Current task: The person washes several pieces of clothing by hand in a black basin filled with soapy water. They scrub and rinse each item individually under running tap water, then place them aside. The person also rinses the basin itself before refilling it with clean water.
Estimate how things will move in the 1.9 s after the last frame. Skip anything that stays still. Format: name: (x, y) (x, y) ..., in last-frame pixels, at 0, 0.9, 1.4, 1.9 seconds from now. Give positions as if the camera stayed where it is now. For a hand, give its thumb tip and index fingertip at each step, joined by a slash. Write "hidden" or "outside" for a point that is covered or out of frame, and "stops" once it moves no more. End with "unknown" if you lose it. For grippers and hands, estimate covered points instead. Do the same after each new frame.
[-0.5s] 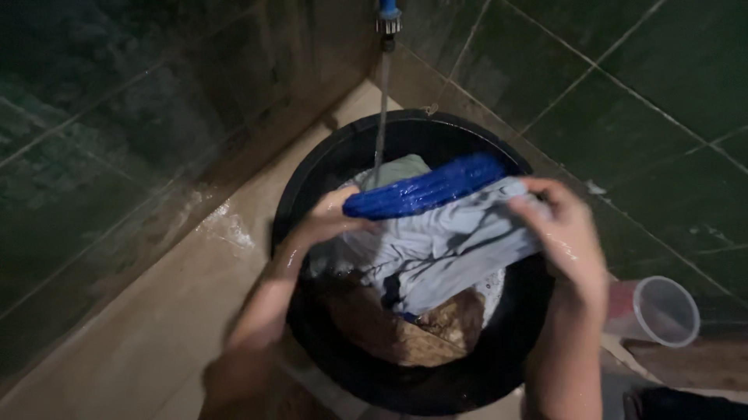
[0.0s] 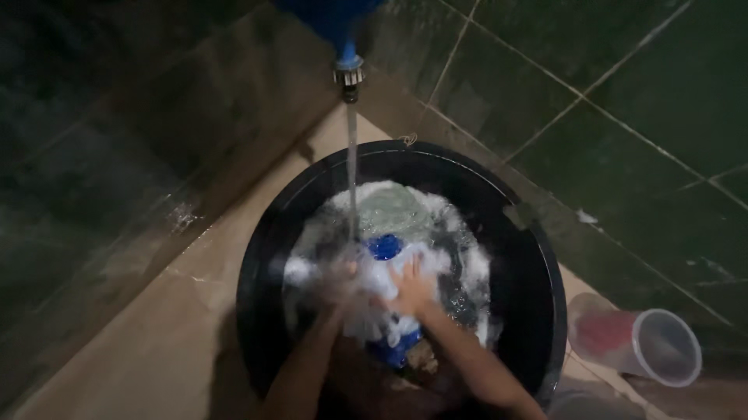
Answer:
light gray garment with blue trim: (380, 283) (358, 274) (387, 298) (385, 266)
left hand: (377, 292)/(359, 264) (383, 298)/(370, 292) (375, 272)/(359, 259) (376, 313)/(372, 276)
right hand: (380, 298)/(393, 261) (352, 304)/(362, 287) (459, 265)/(476, 268) (406, 321)/(406, 294)

